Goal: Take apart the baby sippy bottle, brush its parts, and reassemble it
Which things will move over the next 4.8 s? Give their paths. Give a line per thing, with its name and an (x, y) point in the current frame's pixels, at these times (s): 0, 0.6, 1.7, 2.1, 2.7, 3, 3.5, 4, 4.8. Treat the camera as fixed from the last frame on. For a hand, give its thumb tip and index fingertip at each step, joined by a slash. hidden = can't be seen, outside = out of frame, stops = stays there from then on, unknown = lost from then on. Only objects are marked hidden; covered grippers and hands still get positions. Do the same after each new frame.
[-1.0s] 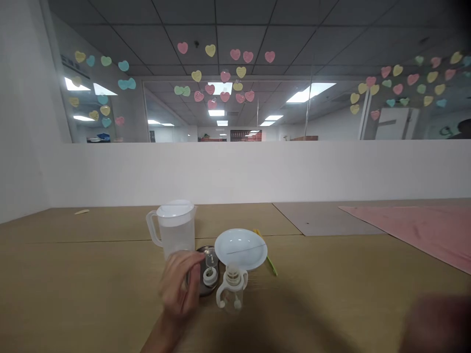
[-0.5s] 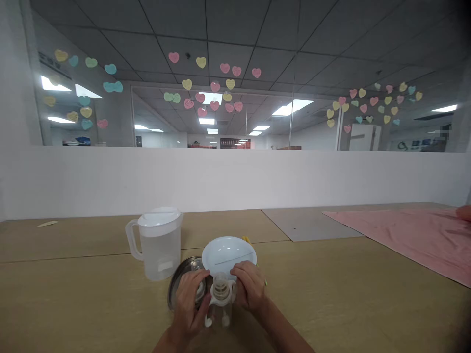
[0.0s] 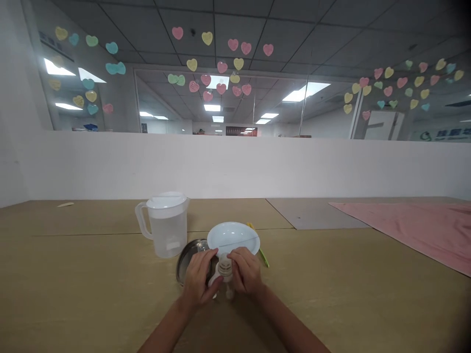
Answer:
white screw collar ring: hidden hidden hidden (186, 250) (228, 282) (234, 268) (244, 254) (227, 261) (226, 263)
translucent silicone nipple: hidden hidden hidden hidden (222, 275) (226, 264) (242, 250) (228, 253) (226, 255)
left hand: (220, 275)/(217, 252) (221, 276)/(220, 251) (203, 257)/(201, 264) (180, 249)/(181, 251) (216, 253)/(217, 267) (223, 252)/(222, 260) (214, 243)/(216, 244) (210, 255)/(212, 262) (223, 286)/(221, 244)
right hand: (235, 265)/(226, 260) (226, 264)/(222, 257) (228, 265)/(223, 257) (229, 270)/(226, 257) (229, 296)/(231, 263) (229, 275)/(233, 259) (238, 259)/(246, 248) (225, 267)/(228, 253) (227, 267)/(225, 254)

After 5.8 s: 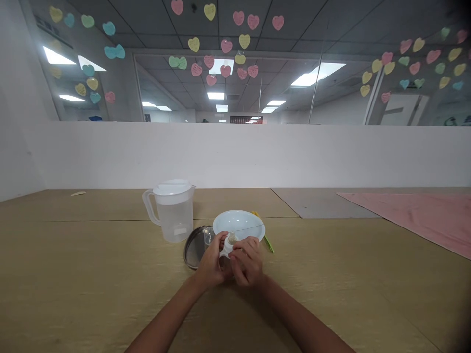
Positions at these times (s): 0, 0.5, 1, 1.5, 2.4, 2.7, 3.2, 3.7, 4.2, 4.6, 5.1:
clear dome bottle cap: (208, 236) (208, 236) (208, 236) (208, 236) (208, 236) (208, 236) (208, 236) (209, 237) (209, 238) (200, 224) (240, 235)
left hand: (233, 265)/(229, 235) (232, 262)/(229, 233) (232, 261)/(232, 236) (233, 263)/(228, 238) (233, 261)/(229, 231) (234, 259)/(230, 233) (235, 263)/(231, 233) (220, 246)/(223, 228) (210, 242)/(210, 237) (203, 229)/(198, 223) (228, 252)/(222, 234)
right hand: (235, 256)/(231, 259) (236, 258)/(232, 257) (232, 263)/(231, 264) (235, 259)/(233, 260) (231, 245)/(237, 233) (231, 243)/(238, 235) (235, 247)/(234, 240) (231, 243)/(237, 237) (230, 243)/(234, 235) (228, 244)/(237, 228) (235, 242)/(245, 225)

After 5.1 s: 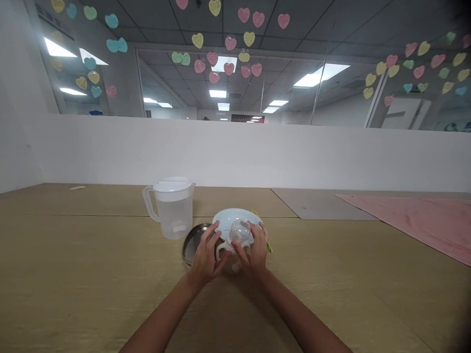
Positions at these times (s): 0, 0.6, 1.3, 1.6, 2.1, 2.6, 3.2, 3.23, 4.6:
left hand: (227, 250)/(221, 232) (230, 255)/(228, 231) (229, 254)/(230, 235) (229, 254)/(230, 236) (232, 257)/(230, 234) (236, 258)/(233, 235) (235, 258)/(232, 235) stops
right hand: (235, 240)/(245, 223) (236, 247)/(238, 232) (236, 248)/(237, 232) (237, 248)/(238, 231) (235, 245)/(237, 229) (237, 242)/(239, 229) (234, 244)/(239, 225) (236, 243)/(241, 224) (252, 232)/(247, 226)

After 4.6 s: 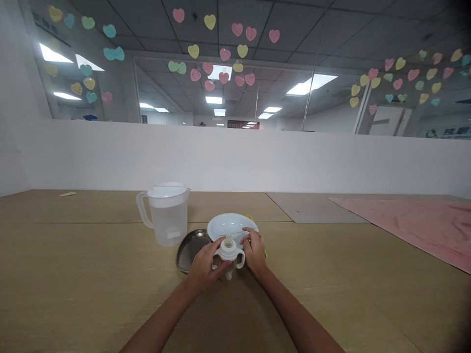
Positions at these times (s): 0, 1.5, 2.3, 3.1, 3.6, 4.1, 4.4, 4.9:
white screw collar ring: (228, 247) (228, 245) (252, 223) (259, 219) (242, 232) (247, 228) stops
translucent silicone nipple: (228, 241) (227, 239) (252, 223) (260, 219) (244, 229) (248, 226) stops
left hand: (228, 260)/(226, 239) (235, 266)/(229, 243) stops
right hand: (247, 237)/(241, 230) (247, 237)/(244, 226) (246, 230)/(257, 219) (253, 222)/(266, 217) (238, 234)/(243, 232) (243, 231)/(248, 226) stops

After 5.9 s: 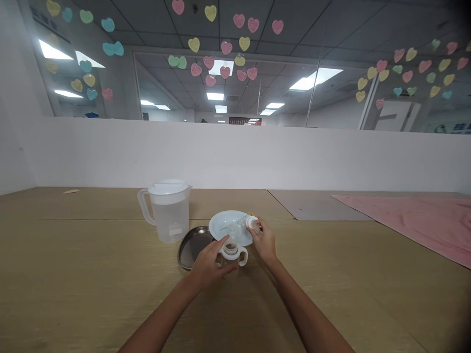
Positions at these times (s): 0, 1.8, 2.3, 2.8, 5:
white screw collar ring: (252, 223) (242, 235) stops
right hand: (250, 226)/(252, 225) (248, 237)/(247, 231) (252, 231)/(251, 227) (259, 227)/(260, 225) (260, 235)/(259, 232)

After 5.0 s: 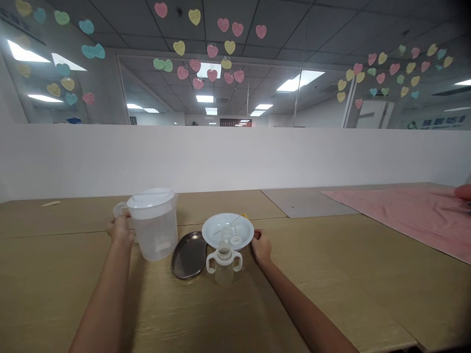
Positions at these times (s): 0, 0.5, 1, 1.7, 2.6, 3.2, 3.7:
translucent silicone nipple: hidden hidden hidden (226, 222) (220, 201) (218, 198) (216, 198)
yellow sponge brush with green handle: (246, 217) (246, 217) (248, 217) (264, 218) (243, 214) (243, 213) (237, 216)
right hand: (255, 236)/(253, 233) (252, 237)/(251, 235) (253, 238)/(252, 237) (264, 232)/(262, 229) (252, 233)/(249, 228) (252, 232)/(249, 228) (249, 236)/(246, 231)

